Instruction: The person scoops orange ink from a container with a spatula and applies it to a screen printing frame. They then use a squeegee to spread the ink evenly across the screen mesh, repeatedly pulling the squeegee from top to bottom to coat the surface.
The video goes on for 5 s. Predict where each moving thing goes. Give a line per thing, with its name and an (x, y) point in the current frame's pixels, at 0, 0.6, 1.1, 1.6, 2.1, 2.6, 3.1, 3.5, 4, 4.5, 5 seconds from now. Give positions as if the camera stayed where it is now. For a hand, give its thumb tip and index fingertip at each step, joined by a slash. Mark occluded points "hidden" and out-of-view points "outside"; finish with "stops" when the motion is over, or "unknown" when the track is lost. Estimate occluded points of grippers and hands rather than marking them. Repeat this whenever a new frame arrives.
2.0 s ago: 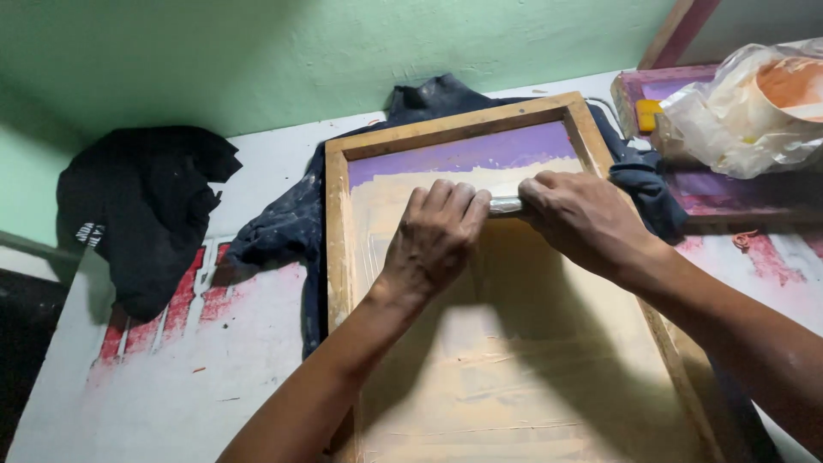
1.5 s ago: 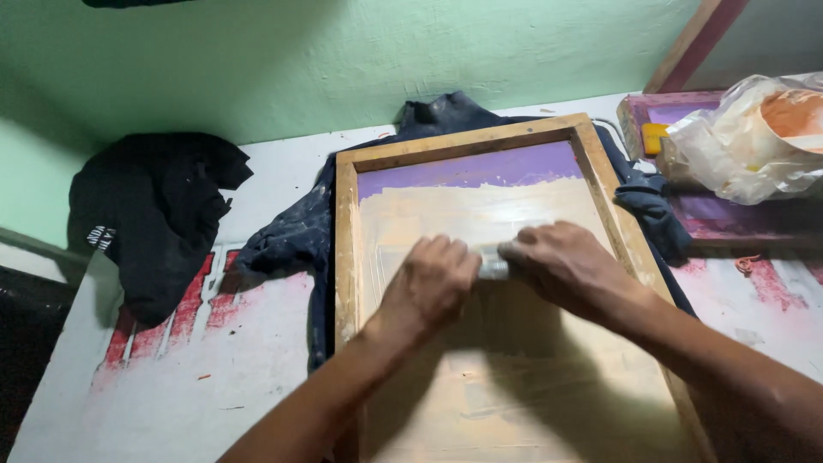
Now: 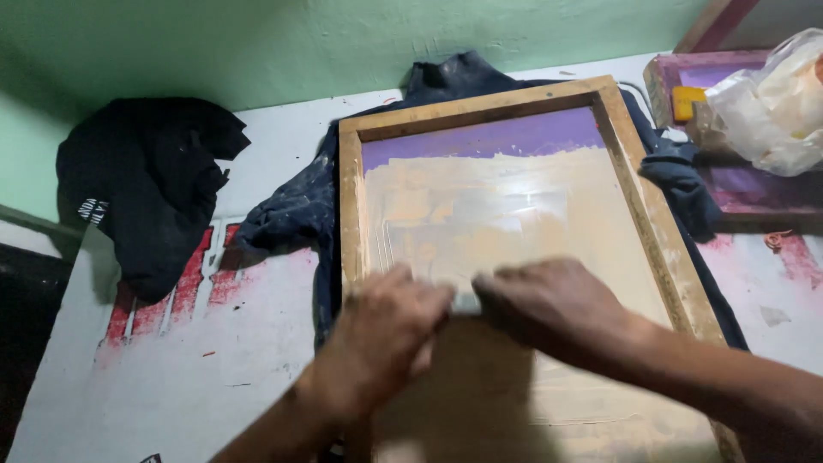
metal squeegee with yellow blade: (464, 302) (426, 227) (406, 199) (422, 313) (441, 381) (497, 259) (539, 188) (576, 324) (585, 329) (567, 180) (617, 384)
left hand: (429, 326)/(439, 312) (403, 248)/(412, 224) (379, 207)/(397, 179) (386, 335)/(410, 311) (419, 388)/(417, 384) (470, 273)/(473, 263) (517, 187)/(515, 190) (547, 322)/(542, 323) (556, 354)/(565, 351) (537, 198)/(543, 186) (593, 388)/(589, 379)
right hand: (492, 316)/(498, 304) (452, 236)/(471, 230) (428, 199)/(438, 194) (449, 323)/(457, 309) (478, 366)/(459, 364) (512, 260)/(521, 255) (548, 197)/(562, 189) (590, 331)/(586, 318) (614, 342)/(603, 326) (580, 182)/(589, 178) (628, 392)/(611, 375)

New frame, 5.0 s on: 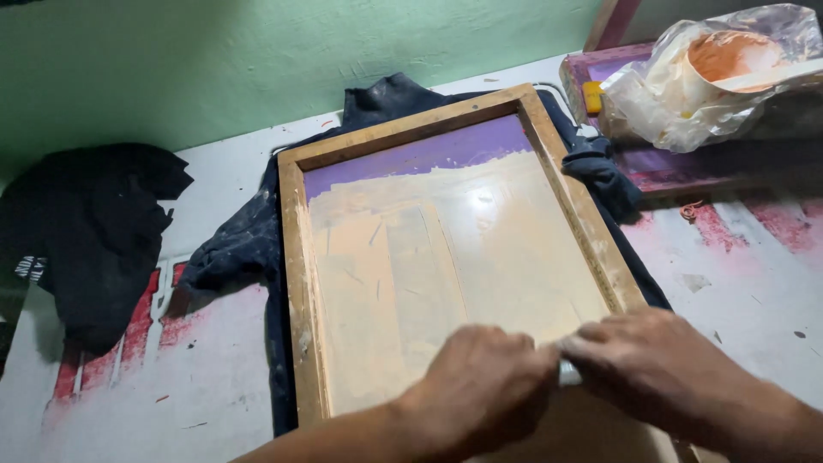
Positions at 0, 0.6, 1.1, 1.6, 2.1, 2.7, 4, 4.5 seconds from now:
metal squeegee with yellow blade: (566, 368) (538, 373) (499, 223) (513, 235) (537, 316) (528, 326) (489, 288) (435, 188)
left hand: (540, 375)/(538, 367) (516, 393)/(524, 400) (465, 238)/(472, 231) (481, 241)/(484, 234) (502, 330)/(502, 330) (507, 349)/(509, 343) (457, 310)/(468, 308) (409, 220)/(413, 195)
right hand: (580, 375)/(563, 361) (575, 390)/(553, 380) (521, 226)/(525, 218) (526, 233)/(518, 223) (560, 316)/(548, 308) (550, 338)/(543, 324) (519, 296)/(511, 289) (461, 198)/(462, 186)

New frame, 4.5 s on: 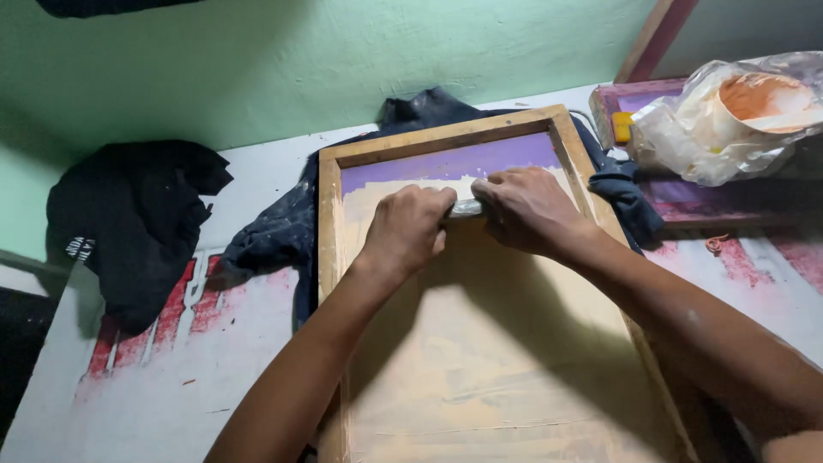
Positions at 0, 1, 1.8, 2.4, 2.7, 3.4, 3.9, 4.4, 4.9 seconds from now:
metal squeegee with yellow blade: (464, 206) (457, 385) (402, 350) (403, 393) (391, 263) (395, 228) (436, 234) (438, 323) (469, 312)
left hand: (437, 234)/(443, 211) (423, 391)/(429, 389) (363, 371)/(385, 348) (362, 414)/(374, 403) (355, 287)/(375, 268) (364, 242)/(381, 223) (394, 248)/(415, 237) (402, 328)/(410, 328) (431, 320)/(453, 308)
right hand: (489, 217)/(490, 205) (501, 395)/(480, 378) (447, 351)/(425, 332) (445, 387)/(423, 377) (427, 268)/(421, 258) (427, 228)/(429, 224) (463, 235)/(469, 235) (475, 323)/(467, 320) (499, 306)/(496, 314)

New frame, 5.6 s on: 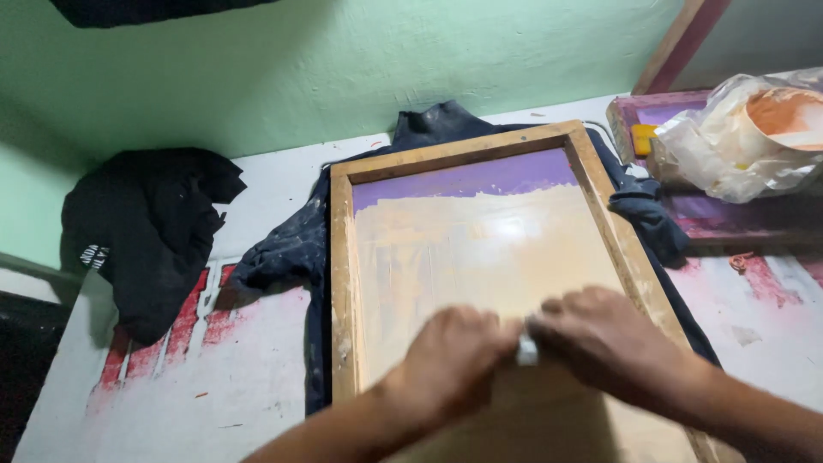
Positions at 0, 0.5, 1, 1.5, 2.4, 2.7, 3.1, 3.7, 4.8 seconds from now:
metal squeegee with yellow blade: (527, 343) (542, 224) (588, 355) (558, 307) (543, 247) (586, 412) (553, 239) (567, 286) (543, 272)
left hand: (480, 362)/(503, 342) (501, 233)/(517, 225) (536, 363)/(541, 364) (534, 318)/(536, 325) (518, 257)/(517, 253) (566, 403)/(548, 421) (517, 246)/(523, 243) (526, 294)/(536, 290) (516, 289)/(518, 289)
right hand: (548, 343)/(545, 342) (573, 223)/(551, 212) (603, 356)/(584, 343) (584, 313)/(573, 309) (555, 256)/(566, 243) (615, 397)/(615, 405) (565, 249)/(571, 237) (597, 300)/(594, 289) (573, 283)/(549, 260)

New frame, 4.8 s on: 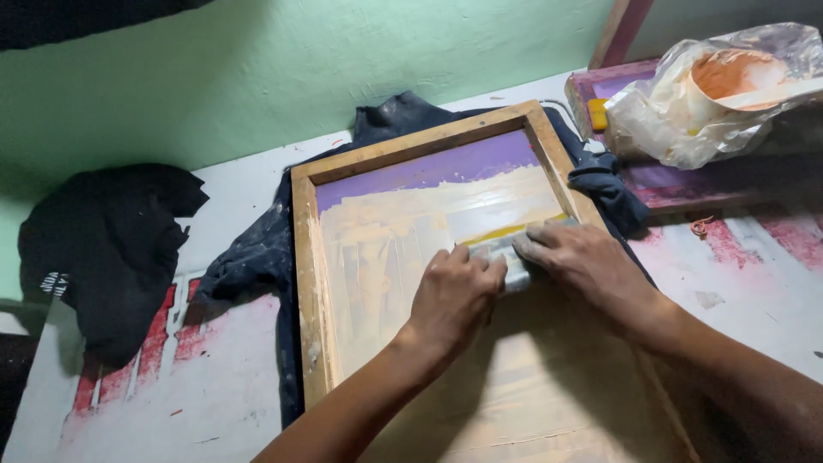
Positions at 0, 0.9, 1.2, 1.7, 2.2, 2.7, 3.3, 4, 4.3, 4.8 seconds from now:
metal squeegee with yellow blade: (512, 257) (524, 295) (561, 367) (530, 273) (547, 298) (546, 378) (520, 283) (511, 259) (551, 363) (510, 237)
left hand: (486, 277)/(488, 277) (493, 310)/(498, 303) (536, 362)/(517, 375) (502, 291)/(504, 284) (509, 302)/(505, 305) (524, 391)/(511, 392) (479, 336)/(491, 286) (480, 276)/(487, 270) (500, 384)/(505, 374) (477, 278)/(480, 240)
right hand: (543, 265)/(517, 244) (546, 292)/(546, 292) (579, 361)/(573, 362) (545, 268)/(547, 268) (562, 309)/(544, 290) (575, 383)/(551, 363) (550, 283)/(553, 281) (539, 269)/(523, 245) (590, 366)/(567, 360) (536, 238)/(531, 232)

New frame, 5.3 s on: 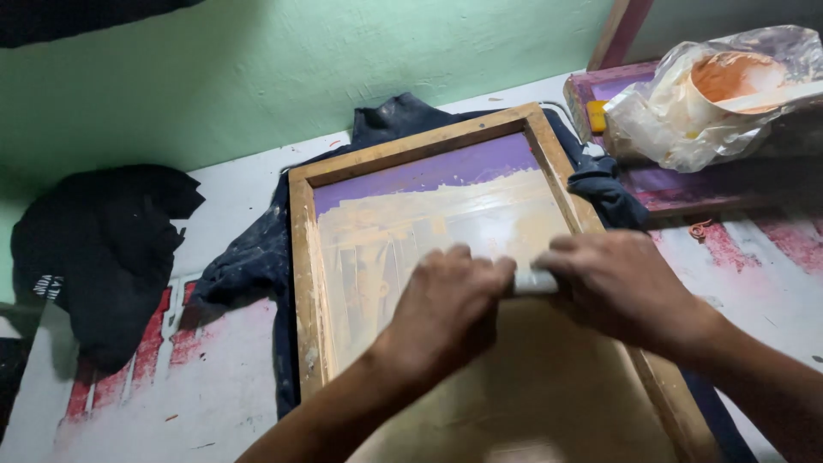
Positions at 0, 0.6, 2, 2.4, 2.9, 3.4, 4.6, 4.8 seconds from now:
metal squeegee with yellow blade: (532, 280) (546, 357) (500, 224) (562, 391) (461, 256) (474, 267) (538, 362) (545, 325)
left hand: (484, 299)/(497, 285) (495, 387)/(511, 368) (466, 248)/(471, 234) (529, 398)/(521, 401) (426, 276)/(438, 270) (428, 299)/(439, 289) (515, 388)/(511, 392) (487, 341)/(500, 340)
right hand: (551, 299)/(553, 280) (564, 350)/(565, 349) (531, 225)/(523, 216) (592, 387)/(578, 374) (486, 258)/(480, 245) (511, 279)/(510, 263) (586, 378)/(553, 343) (578, 327)/(557, 323)

